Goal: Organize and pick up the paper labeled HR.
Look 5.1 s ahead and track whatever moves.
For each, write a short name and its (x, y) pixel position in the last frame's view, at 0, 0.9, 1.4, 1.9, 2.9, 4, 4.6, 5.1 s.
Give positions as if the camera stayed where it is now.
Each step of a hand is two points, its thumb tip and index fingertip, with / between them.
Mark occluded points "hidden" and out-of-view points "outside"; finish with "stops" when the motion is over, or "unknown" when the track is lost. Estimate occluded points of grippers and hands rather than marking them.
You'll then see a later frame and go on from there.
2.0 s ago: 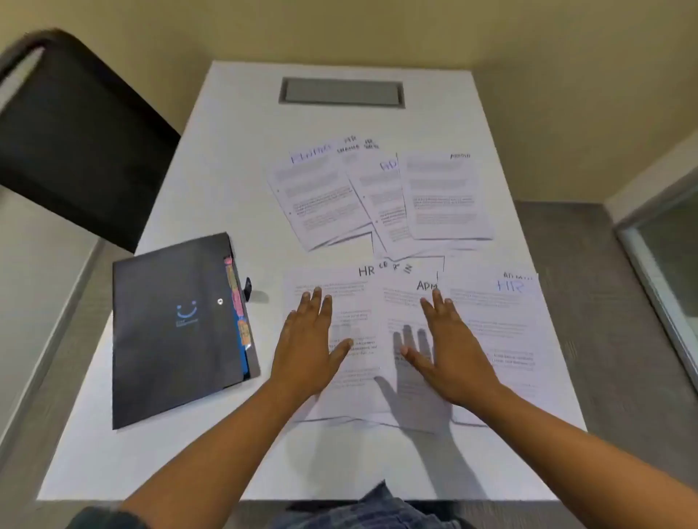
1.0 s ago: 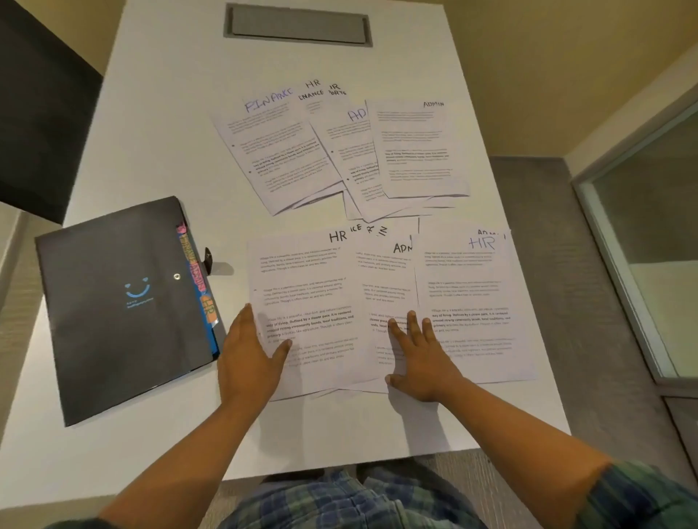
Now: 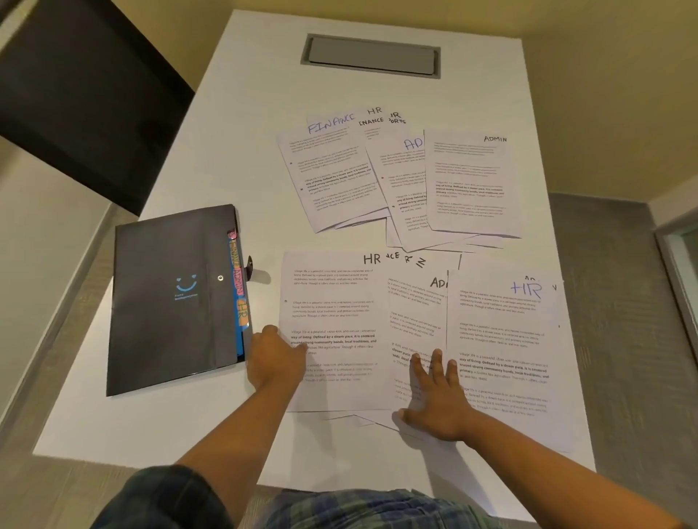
paper sheet labeled HR in black: (337, 328) (339, 316) (371, 313) (398, 322) (358, 315) (347, 310) (376, 341) (473, 349)
paper sheet labeled HR in blue: (507, 358) (507, 358) (507, 358) (509, 358) (513, 315) (364, 335) (379, 348) (471, 353)
paper sheet labeled ADMIN: (412, 349) (412, 349) (412, 349) (412, 349) (412, 349) (412, 349) (412, 349) (392, 345)
left hand: (311, 341)/(283, 337) (292, 321)/(294, 315) (320, 316)/(324, 310) (346, 324)/(349, 315) (312, 320)/(316, 315) (301, 340)/(314, 322) (325, 342)/(326, 330) (357, 338)/(328, 332)
right hand: (394, 408)/(418, 352) (415, 383)/(427, 344) (526, 383)/(543, 365) (529, 394)/(569, 395) (534, 353)/(534, 341) (426, 367)/(423, 348) (422, 369)/(418, 365) (509, 367)/(509, 361)

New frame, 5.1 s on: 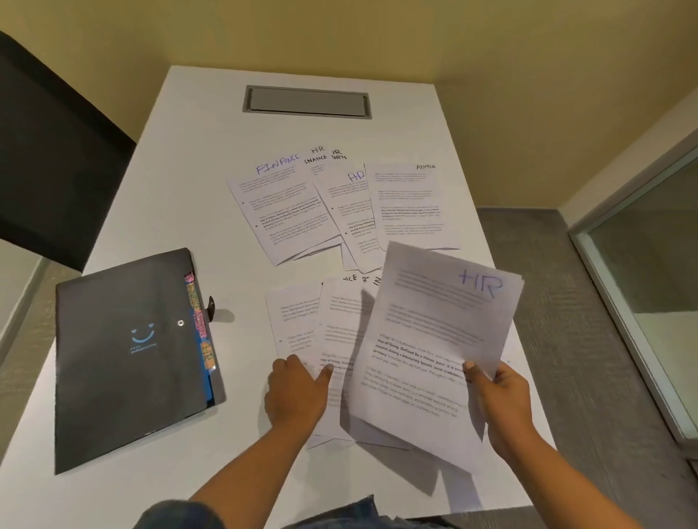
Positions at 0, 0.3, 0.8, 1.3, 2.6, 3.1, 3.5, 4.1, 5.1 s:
paper sheet labeled HR in black: (434, 352) (471, 348) (468, 346) (455, 350) (405, 334) (353, 324) (340, 322) (339, 329) (344, 330)
paper sheet labeled HR in blue: (432, 354) (469, 351) (466, 349) (454, 353) (403, 340) (350, 330) (337, 328) (336, 335) (341, 337)
paper sheet labeled ADMIN: (362, 362) (363, 363) (309, 362) (334, 351) (297, 360) stops
paper sheet labeled ADMIN: (467, 350) (467, 350) (467, 350) (467, 350) (467, 350) (462, 347) (456, 347) (448, 345) (454, 378)
left hand: (328, 360)/(299, 360) (349, 381)/(319, 372) (311, 377)/(263, 388) (331, 373)/(290, 374) (364, 338)/(361, 332) (323, 332)/(318, 321) (314, 332)/(309, 320) (312, 338)/(307, 327) (316, 339)/(312, 330)
right hand: (466, 362)/(465, 357) (499, 359)/(497, 351) (497, 355)/(494, 346) (483, 359)/(481, 351) (436, 350)/(426, 332) (478, 361)/(524, 365) (466, 370)/(502, 367) (488, 365)/(495, 371) (500, 379)/(492, 351)

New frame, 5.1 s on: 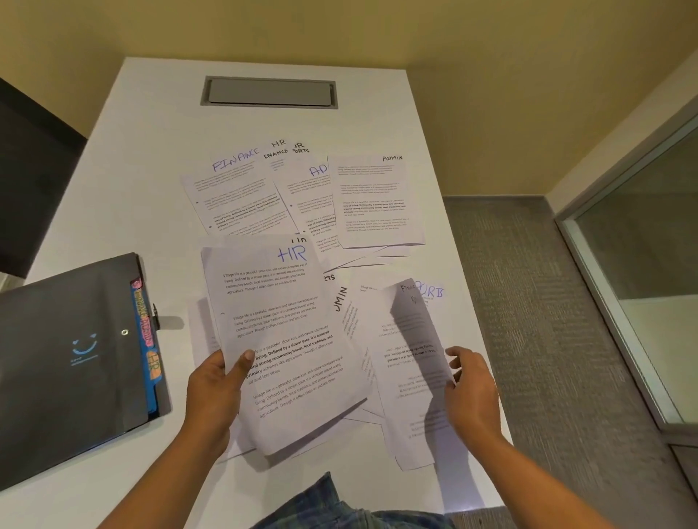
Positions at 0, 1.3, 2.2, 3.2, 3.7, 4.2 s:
paper sheet labeled HR in black: (284, 338) (330, 301) (285, 221) (275, 237) (274, 236) (299, 192)
paper sheet labeled HR in blue: (284, 344) (330, 305) (285, 226) (274, 242) (273, 241) (298, 197)
paper sheet labeled ADMIN: (376, 200) (376, 200) (373, 191) (366, 238) (373, 243) (373, 243)
left hand: (250, 349)/(248, 339) (275, 328)/(278, 316) (235, 261)/(241, 253) (232, 268)/(238, 265) (235, 266)/(240, 263) (256, 227)/(263, 225)
right hand: (453, 382)/(446, 352) (363, 325)/(359, 317) (394, 218)/(411, 222) (394, 270)/(398, 267) (343, 216)/(359, 210) (336, 215)/(336, 216)

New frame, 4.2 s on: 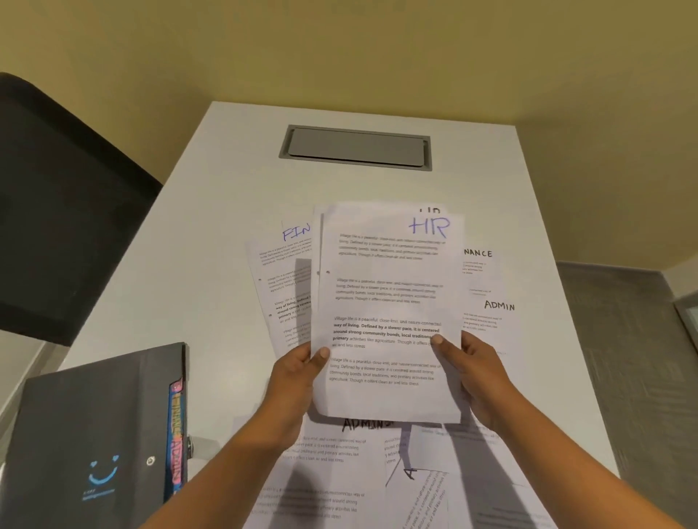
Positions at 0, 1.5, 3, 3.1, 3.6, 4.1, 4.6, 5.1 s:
paper sheet labeled HR in black: (389, 303) (450, 336) (420, 330) (420, 330) (419, 328) (418, 329) (428, 313) (448, 346)
paper sheet labeled HR in blue: (387, 311) (447, 342) (417, 334) (418, 335) (417, 332) (417, 334) (425, 319) (444, 359)
paper sheet labeled HR in black: hidden (353, 276) (353, 276) (351, 278) (356, 273) (349, 252) (329, 172) (207, 147)
paper sheet labeled FINANCE in blue: (300, 289) (309, 298) (302, 339) (302, 346) stops
left hand: (329, 349)/(337, 342) (366, 342)/(353, 315) (332, 269)/(309, 232) (335, 274)/(311, 235) (338, 233)/(337, 240) (342, 226)/(334, 225) (310, 116)/(315, 119) outside/(324, 5)
right hand: (436, 341)/(437, 346) (480, 354)/(478, 350) (451, 341)/(450, 340) (451, 342)/(448, 341) (448, 338)/(445, 338) (451, 340)/(452, 338) (461, 329)/(460, 325) (500, 378)/(498, 368)

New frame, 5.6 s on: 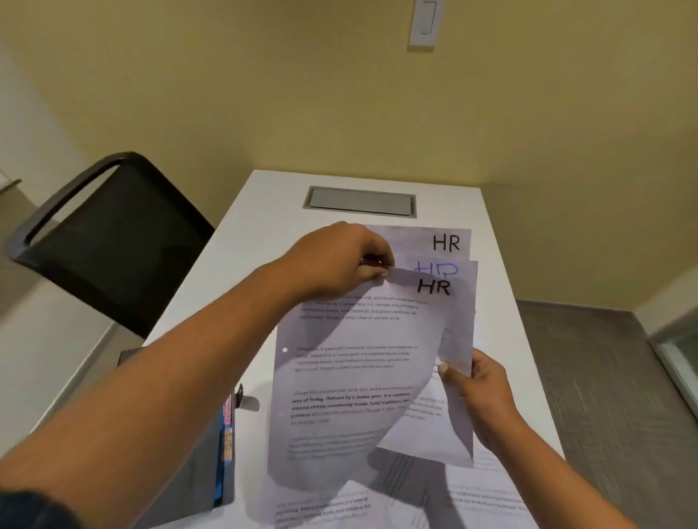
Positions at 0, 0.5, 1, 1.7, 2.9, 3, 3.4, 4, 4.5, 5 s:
paper sheet labeled HR in black: (410, 333) (391, 329) (394, 323) (415, 340) (413, 356) (434, 360) hidden hidden hidden hidden
paper sheet labeled HR in blue: (417, 358) (399, 352) (406, 346) (408, 361) (410, 370) (427, 369) hidden hidden hidden hidden
paper sheet labeled HR in black: (354, 371) (377, 398) (375, 418) (390, 403) (409, 400) (418, 393) (407, 403) (397, 367) (402, 353) (409, 365)
left hand: (384, 272)/(393, 269) (393, 278)/(398, 273) (356, 256)/(295, 201) (339, 380)/(340, 363) (360, 416)/(364, 398) (363, 417)/(365, 399) (369, 399)/(361, 383) (357, 322)/(358, 318) (314, 277)/(301, 277) (324, 284)/(300, 272)
right hand: (438, 364)/(437, 353) (428, 370)/(428, 369) (428, 385)/(419, 364) (438, 386)/(436, 387) (449, 413)/(448, 397) (450, 415)/(448, 399) (439, 405)/(440, 396) (445, 375)/(438, 367) (436, 360)/(430, 353) (438, 364)/(433, 361)

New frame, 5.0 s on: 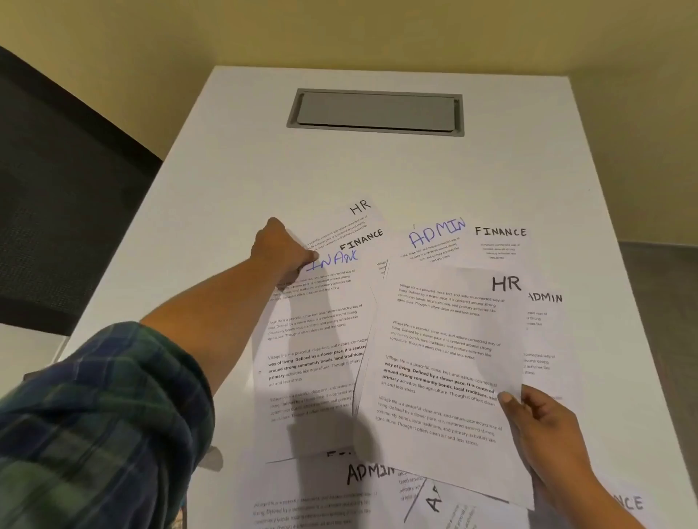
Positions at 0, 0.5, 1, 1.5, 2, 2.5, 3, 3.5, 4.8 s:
paper sheet labeled HR in black: (447, 376) (446, 384) (461, 389) (500, 490) outside hidden hidden hidden hidden
paper sheet labeled HR in black: (340, 267) (307, 197) (172, 158) outside outside outside outside outside (456, 378)
left hand: (319, 254)/(281, 236) (242, 167)/(246, 172) (29, 64)/outside unknown
right hand: (500, 394)/(492, 389) (503, 404)/(492, 394) (541, 421)/(529, 416) outside/(585, 516) outside outside outside outside (500, 421)/(492, 417)

